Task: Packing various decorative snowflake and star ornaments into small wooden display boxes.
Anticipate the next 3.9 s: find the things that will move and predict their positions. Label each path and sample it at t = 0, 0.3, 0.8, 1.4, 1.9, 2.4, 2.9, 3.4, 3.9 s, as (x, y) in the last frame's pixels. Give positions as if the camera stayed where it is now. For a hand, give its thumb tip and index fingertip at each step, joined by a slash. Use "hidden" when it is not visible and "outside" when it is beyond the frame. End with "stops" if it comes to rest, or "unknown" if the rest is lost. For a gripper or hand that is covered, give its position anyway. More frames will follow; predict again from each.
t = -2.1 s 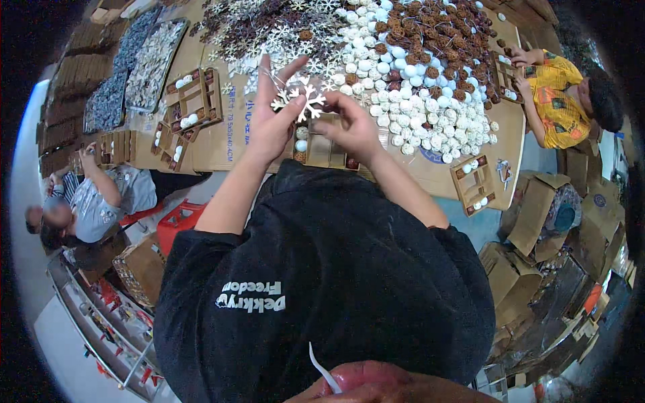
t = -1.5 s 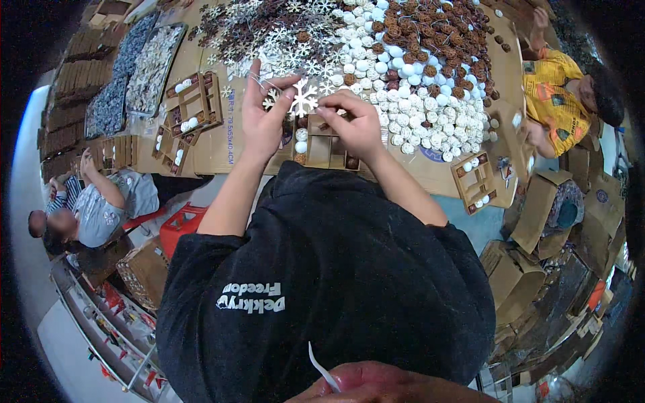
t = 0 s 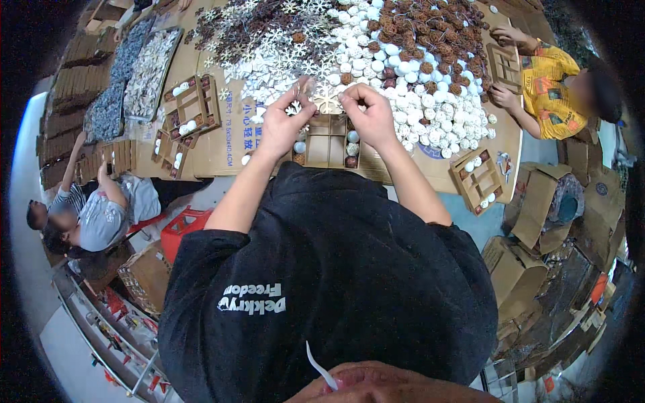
bunch of white and brown snowflake ornaments: (314, 101) (308, 96) (298, 92) (299, 94) (311, 115) (319, 140) (333, 137) (326, 138) (321, 158)
left hand: (313, 107)/(306, 81) (305, 98)/(289, 73) (298, 94)/(281, 70) (301, 98)/(277, 72) (307, 109)/(292, 71) (323, 124)/(307, 81) (350, 153)/(332, 93) (333, 147)/(334, 109) (320, 157)/(348, 120)
right hand: (342, 98)/(348, 103) (336, 106)/(343, 110) (324, 120)/(327, 118) (310, 129)/(311, 122) (340, 100)/(333, 103) (325, 141)/(326, 149) (357, 120)/(343, 108) (350, 110)/(341, 105) (345, 111)/(341, 106)

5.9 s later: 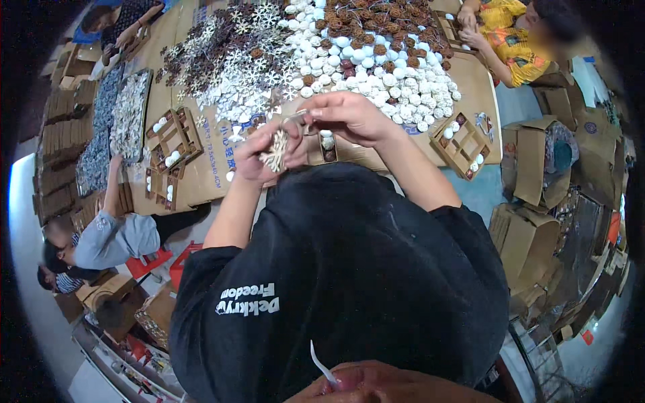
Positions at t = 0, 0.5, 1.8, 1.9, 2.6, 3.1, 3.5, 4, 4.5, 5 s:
bunch of white and brown snowflake ornaments: (276, 151) (276, 115) (291, 134) (290, 138) (278, 127) hidden hidden hidden hidden hidden
wooden divided box with ball ornaments: (308, 142) (308, 142) (302, 145) (302, 148) (287, 139) (149, 143) (159, 144) stops
bunch of white and brown snowflake ornaments: hidden hidden hidden hidden hidden hidden hidden (254, 108) (252, 123) (272, 135)
left hand: (265, 130)/(305, 114) (258, 114)/(272, 107) (273, 164)/(273, 166) (276, 165)/(274, 168) (264, 160)/(261, 158) (172, 159)/(176, 157) (237, 119)/(230, 120) (259, 112)/(251, 105) (247, 126)/(244, 110) (275, 131)/(275, 127)
right hand: (312, 112)/(303, 115) (287, 115)/(290, 102) (299, 128)/(303, 127) (300, 131)/(302, 131) (312, 103)/(315, 102) (356, 118)/(360, 120) (351, 129)/(355, 130) (347, 127)/(352, 127) (273, 125)/(272, 122) (278, 119)/(276, 117)

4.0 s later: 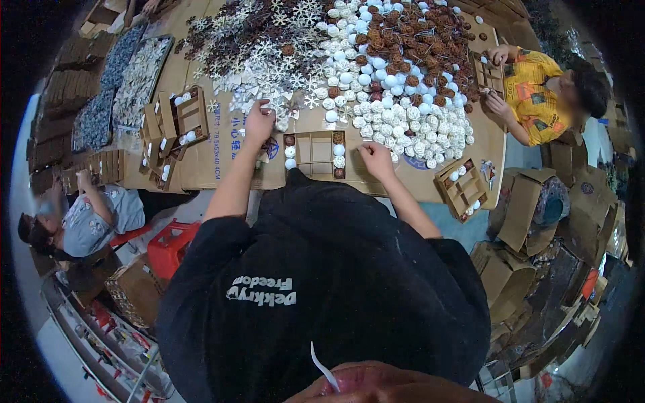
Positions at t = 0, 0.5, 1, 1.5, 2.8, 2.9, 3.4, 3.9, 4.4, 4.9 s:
bunch of white and brown snowflake ornaments: (268, 109) (267, 129) (287, 147) (280, 159) (301, 163) (306, 166) (307, 156) (297, 151) (282, 144) (291, 146)
left hand: (272, 114)/(265, 104) (262, 132)/(261, 113) (291, 144)/(290, 138) (282, 144)/(290, 136) (311, 160)/(324, 136) (320, 168)/(332, 147) (310, 133)/(317, 130) (288, 123)/(305, 124) (270, 116)/(277, 100) (287, 125)/(278, 108)
right hand: (358, 148)/(362, 149) (288, 136)/(288, 131) (296, 132)/(295, 129) (319, 130)/(313, 126) (337, 118)/(335, 117) (339, 118)/(337, 118) (328, 127)/(321, 126) (332, 126)/(327, 124) (311, 144)/(309, 145) (302, 154)/(306, 149)

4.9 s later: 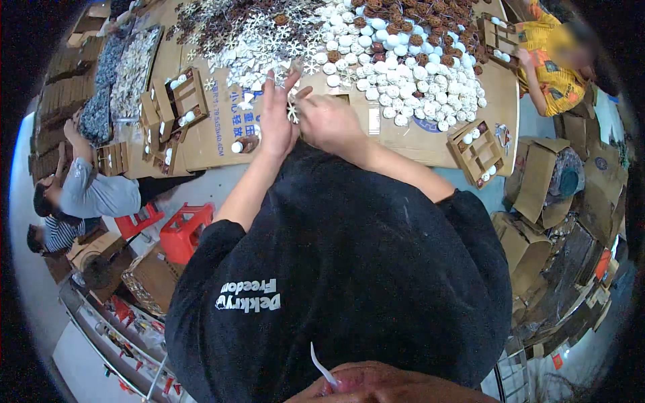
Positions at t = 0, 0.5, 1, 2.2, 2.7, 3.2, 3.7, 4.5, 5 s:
bunch of white and brown snowflake ornaments: (292, 109) (246, 154) (242, 136) (289, 125) (266, 155) (235, 106) (290, 97) (261, 160) (310, 112)
left hand: (286, 87)/(277, 72) (250, 144)/(246, 119) (255, 124)/(227, 102) (291, 117)/(297, 103) (267, 149)/(273, 117) (249, 98)/(233, 77) (299, 101)/(299, 76) (262, 140)/(281, 114) (301, 106)/(308, 106)
right hand: (304, 116)/(308, 111) (285, 90)/(291, 84) (271, 81)/(269, 83) (304, 79)/(302, 82) (278, 81)/(286, 80) (273, 70)/(273, 75) (310, 70)/(303, 73) (286, 114)/(279, 119) (313, 110)/(318, 102)

